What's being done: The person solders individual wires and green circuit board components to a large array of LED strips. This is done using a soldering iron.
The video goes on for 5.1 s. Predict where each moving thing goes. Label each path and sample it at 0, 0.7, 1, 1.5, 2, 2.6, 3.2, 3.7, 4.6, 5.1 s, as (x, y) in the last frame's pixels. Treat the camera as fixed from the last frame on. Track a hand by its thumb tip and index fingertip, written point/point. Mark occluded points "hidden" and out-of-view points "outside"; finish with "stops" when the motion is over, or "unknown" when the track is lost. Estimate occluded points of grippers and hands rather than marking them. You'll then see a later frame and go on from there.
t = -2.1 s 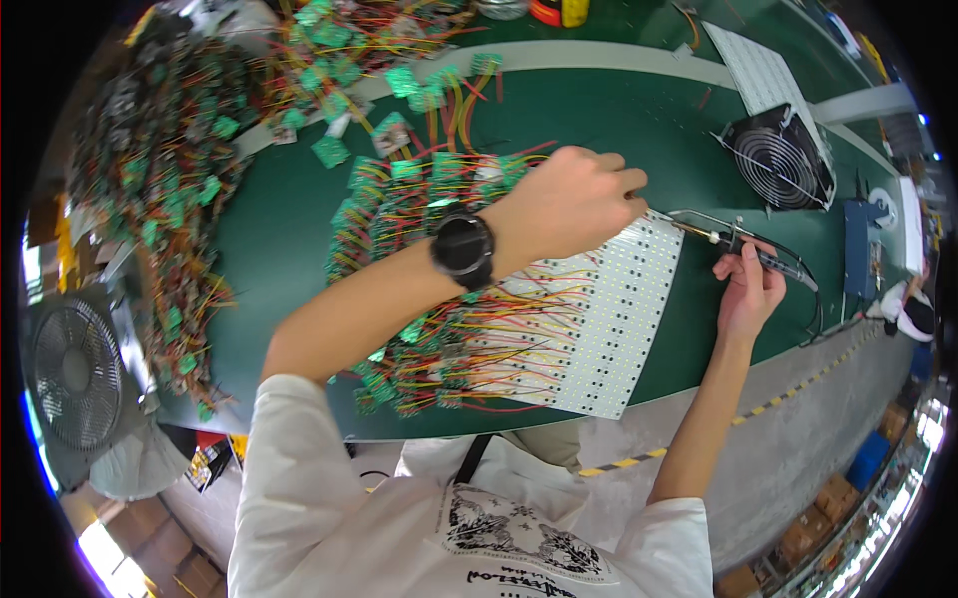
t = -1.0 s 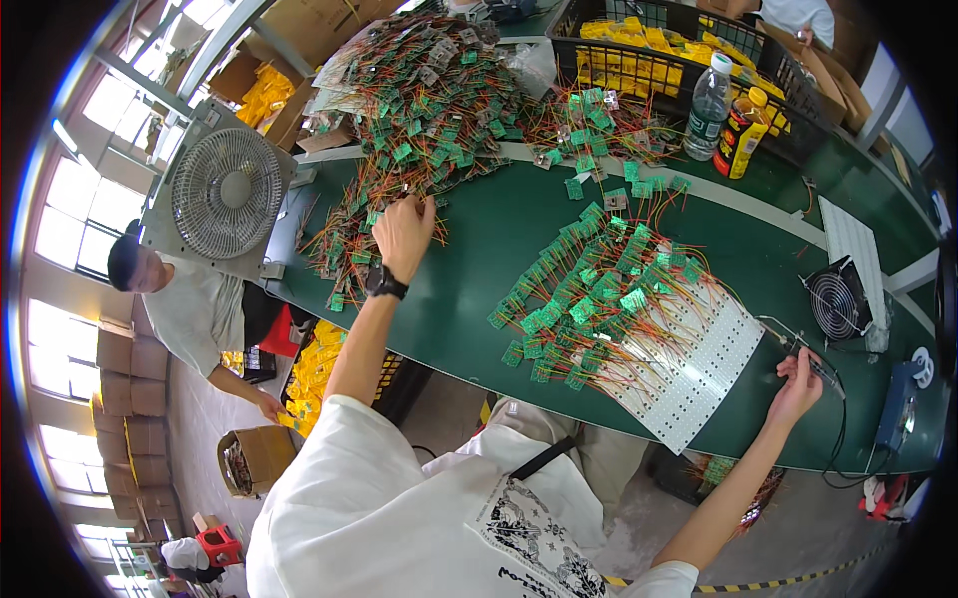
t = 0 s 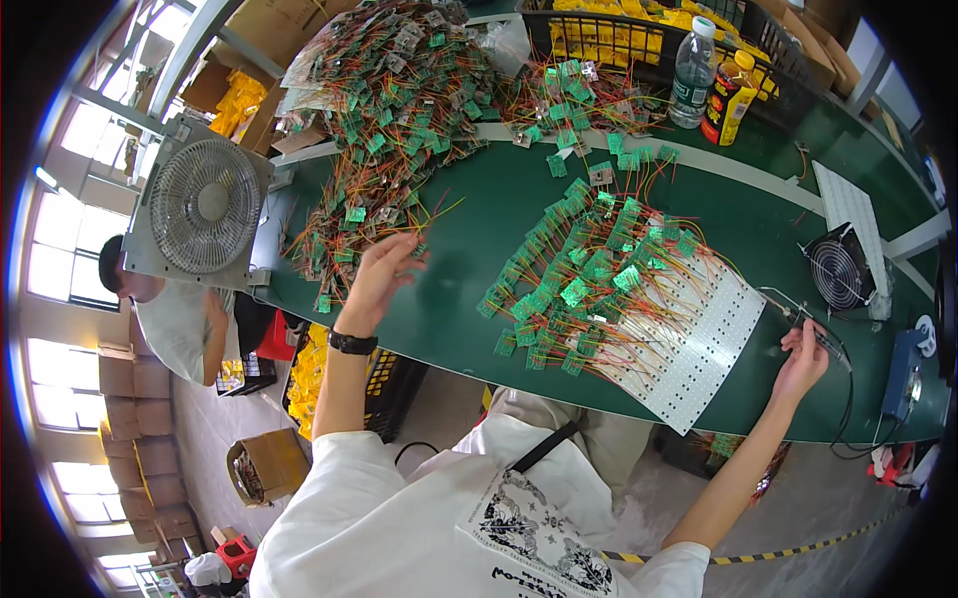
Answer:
soldering iron with solder feed tube: (804, 324) (808, 331) (810, 335) (804, 335) (800, 336) (799, 335) (805, 338) (806, 336) (797, 343) (796, 342)
green circuit board with wires: (415, 239) (717, 268) (725, 284) (720, 285) (722, 283) (722, 282) (725, 280) (682, 245) stops
left hand: (411, 236)/(421, 242) (719, 265)/(719, 259) (744, 276)/(743, 270) (713, 285)/(713, 280) (709, 285)/(708, 278) (712, 284)/(710, 277) (718, 290)/(718, 279) (708, 301)/(714, 296) (710, 291)/(723, 285) (710, 292)/(723, 284)
right hand: (810, 322)/(807, 318) (812, 329)/(810, 324) (814, 331)/(810, 325) (810, 334)/(807, 326) (804, 334)/(803, 325) (803, 334)/(802, 326) (811, 336)/(808, 327) (811, 334)/(808, 326) (804, 341)/(802, 332) (799, 341)/(799, 333)

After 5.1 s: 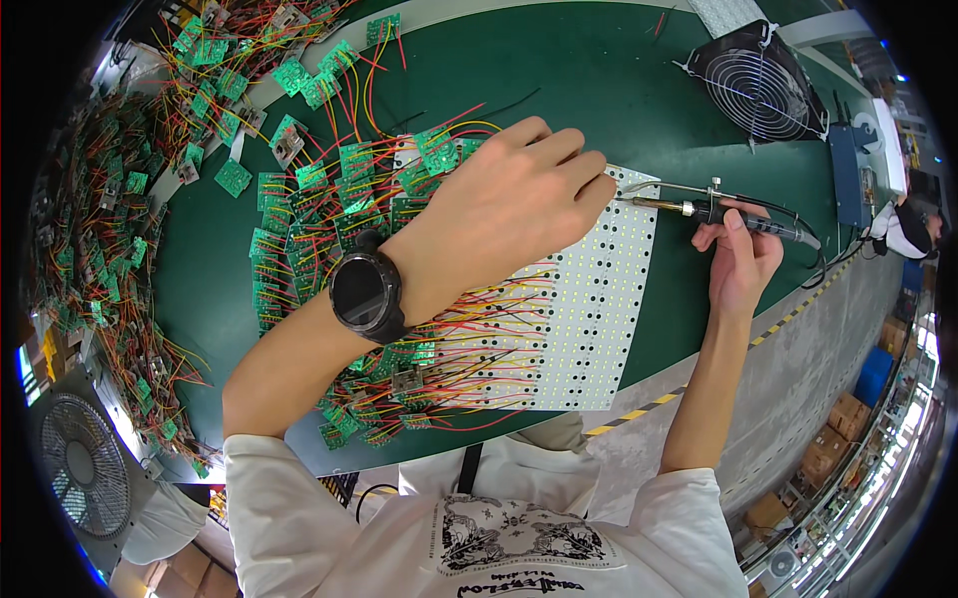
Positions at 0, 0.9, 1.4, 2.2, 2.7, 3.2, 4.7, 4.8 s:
soldering iron with solder feed tube: (724, 214) (733, 212) (723, 194) (723, 182) (725, 183) hidden (738, 204) (741, 206)
green circuit board with wires: (470, 148) (471, 147) (430, 144) (471, 155) stops
green circuit board with wires: hidden hidden hidden hidden (150, 337) (122, 312) (556, 193) (555, 197)
left hand: (558, 207)/(574, 185) (556, 203)/(576, 184) (580, 185)/(578, 169) (171, 398)/(165, 395) (163, 337)/(152, 333) (128, 321)/(117, 309) (585, 190)/(607, 174) (583, 194)/(602, 180)
right hand: (730, 213)/(724, 195) (741, 209)/(730, 193) (729, 191)/(721, 181) (731, 182)/(721, 169) (732, 181)/(721, 171) unknown

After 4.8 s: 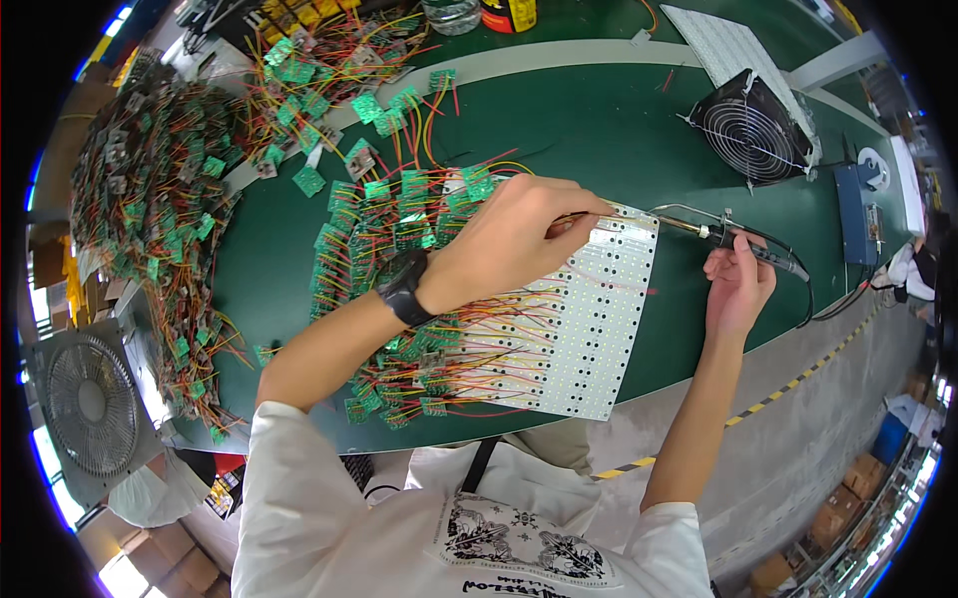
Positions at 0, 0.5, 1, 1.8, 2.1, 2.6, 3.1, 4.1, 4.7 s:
soldering iron with solder feed tube: (737, 241) (729, 242) (723, 250) (719, 250) (718, 250) (724, 250) (728, 247) hidden (723, 253)
green circuit board with wires: (569, 224) (598, 222) (605, 227) (606, 226) (608, 227) (608, 227) (599, 252) (597, 248) (595, 244)
left hand: (591, 223)/(607, 212) (576, 237)/(573, 230) (562, 247)/(575, 228) (562, 245)/(576, 227) (566, 246)/(579, 226) (564, 245)/(576, 226) (589, 285)/(584, 259) (578, 274)/(572, 262) (575, 255)/(590, 241)
right hand: (742, 238)/(734, 227) (736, 238)/(727, 227) (729, 247)/(722, 232) (723, 249)/(719, 235) (723, 249)/(719, 235) (729, 248)/(723, 233) (734, 244)/(725, 231) unknown

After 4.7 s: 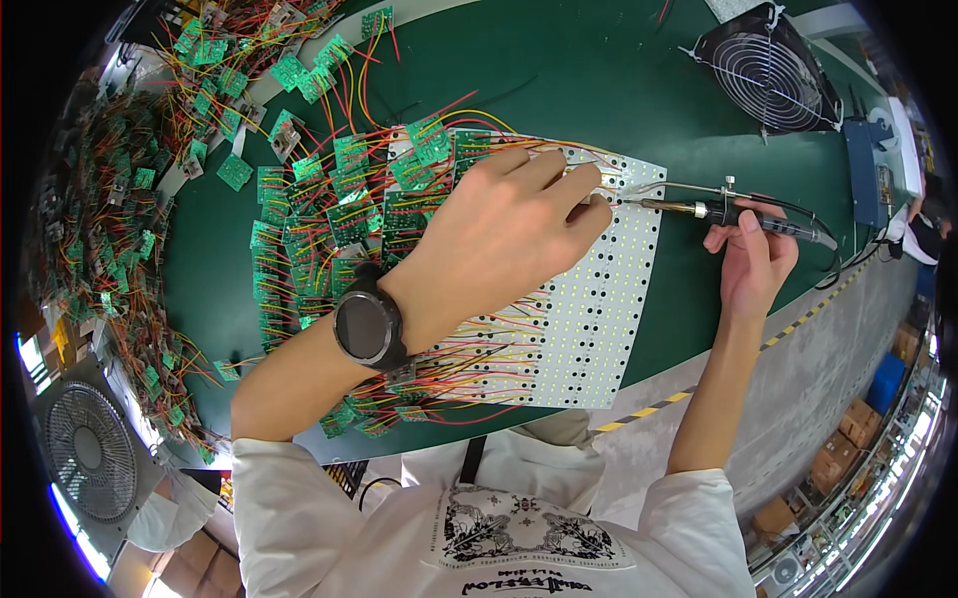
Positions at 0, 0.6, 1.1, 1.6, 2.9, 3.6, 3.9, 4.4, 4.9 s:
soldering iron with solder feed tube: (739, 215) (733, 217) (736, 217) (732, 216) (743, 205) (739, 196) (737, 192) (739, 196) (743, 203)
green circuit board with wires: (587, 206) (468, 164) (469, 163) (468, 162) hidden (475, 172) stops
green circuit board with wires: (226, 369) (226, 369) (226, 369) (226, 369) (226, 369) (226, 388) (235, 382) (195, 411) (545, 268)
left hand: (564, 224)/(582, 206) (557, 227)/(577, 208) (560, 227)/(578, 206) (559, 228)/(578, 208) (421, 182)/(431, 136) (210, 377)/(206, 363) (251, 392)/(240, 377) (188, 408)/(181, 401) (592, 242)/(589, 237)

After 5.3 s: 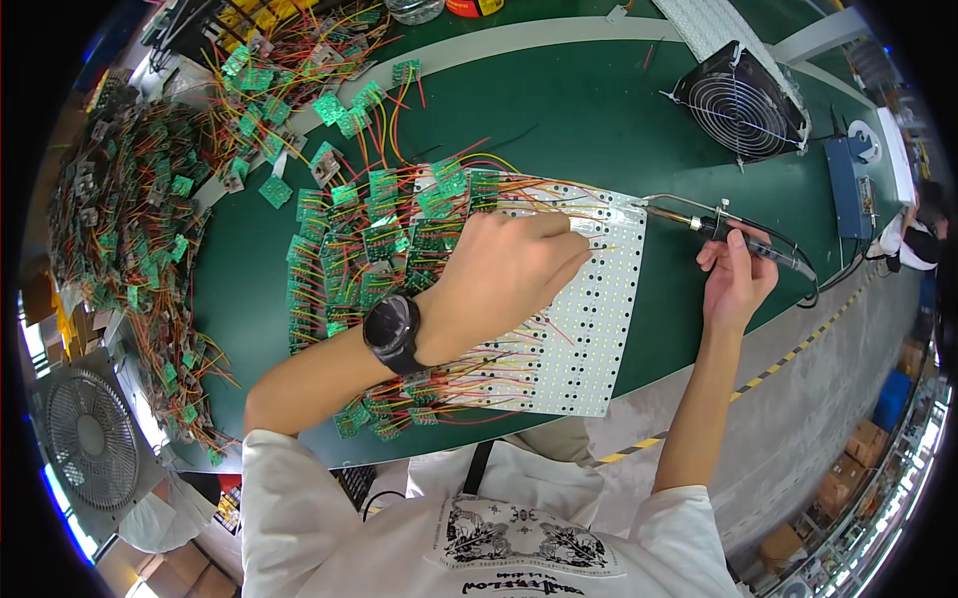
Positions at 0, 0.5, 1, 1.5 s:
soldering iron with solder feed tube: (729, 233) (715, 247) stops
right hand: (736, 232)/(730, 218) (723, 242)/(718, 224) (716, 249)/(714, 229) (714, 249)/(712, 230)

